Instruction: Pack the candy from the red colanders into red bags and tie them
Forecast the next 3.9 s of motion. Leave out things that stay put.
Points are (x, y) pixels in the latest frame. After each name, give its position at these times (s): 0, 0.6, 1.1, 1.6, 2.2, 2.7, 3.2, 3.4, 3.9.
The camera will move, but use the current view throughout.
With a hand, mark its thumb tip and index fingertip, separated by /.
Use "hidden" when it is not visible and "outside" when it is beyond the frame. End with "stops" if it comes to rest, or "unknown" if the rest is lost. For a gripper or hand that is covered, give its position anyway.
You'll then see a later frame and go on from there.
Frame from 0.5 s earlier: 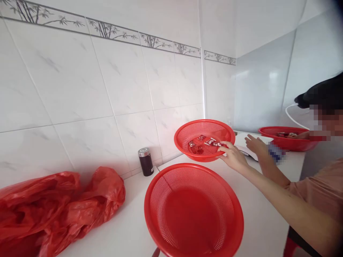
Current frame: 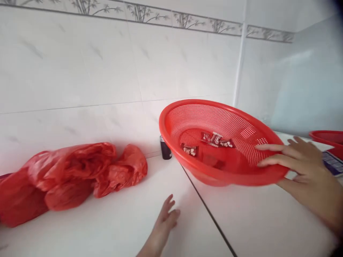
red colander: (221, 143) (187, 195) (193, 177) stops
red plastic bag with handles: (122, 171) (122, 171) (126, 184) (122, 201) (89, 217) (113, 203) (115, 204) (111, 203) (96, 211)
small crumpled red plastic bag: hidden hidden hidden hidden (132, 199) (126, 172) stops
crumpled red plastic bag: hidden hidden hidden hidden (125, 165) (125, 165) (132, 161) (132, 157) (104, 183)
bunch of wrapped candies: (210, 148) (190, 198) (193, 180) stops
left hand: (174, 207)/(170, 194) (117, 189)/(115, 175) (119, 209)/(122, 207) (105, 205)/(100, 194) (49, 225)/(53, 227) (100, 210)/(101, 208) (116, 221)/(116, 207) (104, 218)/(110, 205) (101, 212)/(113, 205)
right hand: (262, 166)/(258, 166) (226, 217)/(222, 215) (207, 217)/(203, 194) (125, 245)/(132, 201) (145, 203)/(149, 190) (125, 204)/(121, 203) (131, 169)/(134, 168) (132, 166)/(136, 164) (122, 186)/(119, 185)

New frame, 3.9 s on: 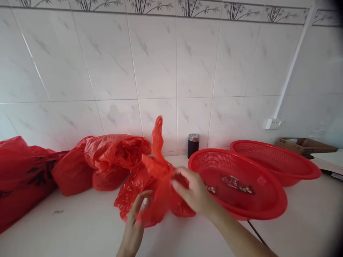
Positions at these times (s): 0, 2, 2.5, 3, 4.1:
red plastic bag with handles: (140, 196) (131, 203) (141, 205) (150, 207) (168, 210)
crumpled red plastic bag: (158, 171) (160, 188) (161, 178) (162, 165) (162, 165)
left hand: (146, 199)/(153, 194) (114, 196)/(113, 196) unknown
right hand: (173, 178)/(169, 177) (171, 191)/(171, 191) unknown

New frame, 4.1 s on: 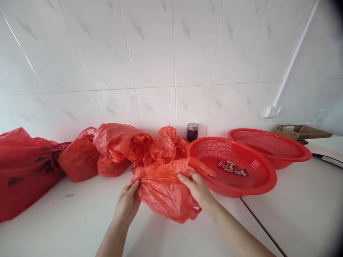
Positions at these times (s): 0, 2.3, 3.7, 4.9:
red plastic bag with handles: (167, 189) (201, 237) (187, 209) (186, 215)
bunch of wrapped candies: (230, 169) (230, 169) (196, 206) (188, 197)
left hand: (141, 181)/(142, 177) (165, 229)/(169, 208) (165, 202)/(167, 177) (162, 195)/(164, 175)
right hand: (177, 177)/(174, 179) (224, 173)/(215, 166) (207, 162)/(202, 157) (189, 193)/(181, 189)

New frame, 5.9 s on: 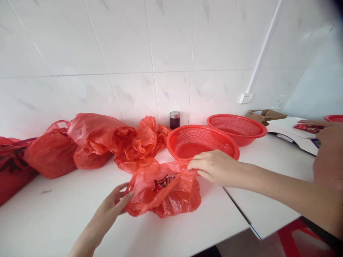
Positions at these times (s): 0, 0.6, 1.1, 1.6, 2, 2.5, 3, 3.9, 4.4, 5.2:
red colander: (203, 145) (203, 145) (203, 145) (203, 145) (203, 145) (203, 152) (205, 149) stops
red plastic bag with handles: (163, 190) (145, 173) (118, 209) (133, 225) (140, 219) (148, 215) (156, 212) (161, 236) (151, 224) (157, 207)
bunch of wrapped candies: (164, 183) (151, 183) hidden hidden hidden hidden hidden hidden hidden hidden
right hand: (199, 166)/(193, 172) (205, 139)/(190, 135) (188, 141)/(181, 140) (134, 165)/(121, 154) (144, 167)/(144, 160) (199, 184)/(188, 177) (182, 179)/(170, 166) (155, 200)/(156, 207) (182, 192)/(184, 205) (175, 204)/(175, 202)

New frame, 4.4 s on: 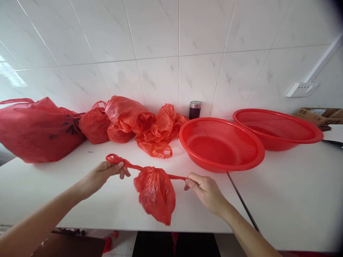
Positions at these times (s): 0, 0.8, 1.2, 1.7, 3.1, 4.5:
red plastic bag with handles: (155, 193) (163, 183) (165, 182) (158, 183) (162, 197) (164, 188)
left hand: (125, 161)/(127, 172) (152, 152)/(150, 157) (155, 176)/(159, 162) (144, 151)/(150, 158) (159, 159)/(158, 163) (161, 153)/(164, 162)
right hand: (188, 177)/(188, 188) (180, 186)/(180, 184) (175, 179)/(180, 177) (168, 193)/(180, 194) (174, 191)/(177, 193) (182, 185)/(186, 189)

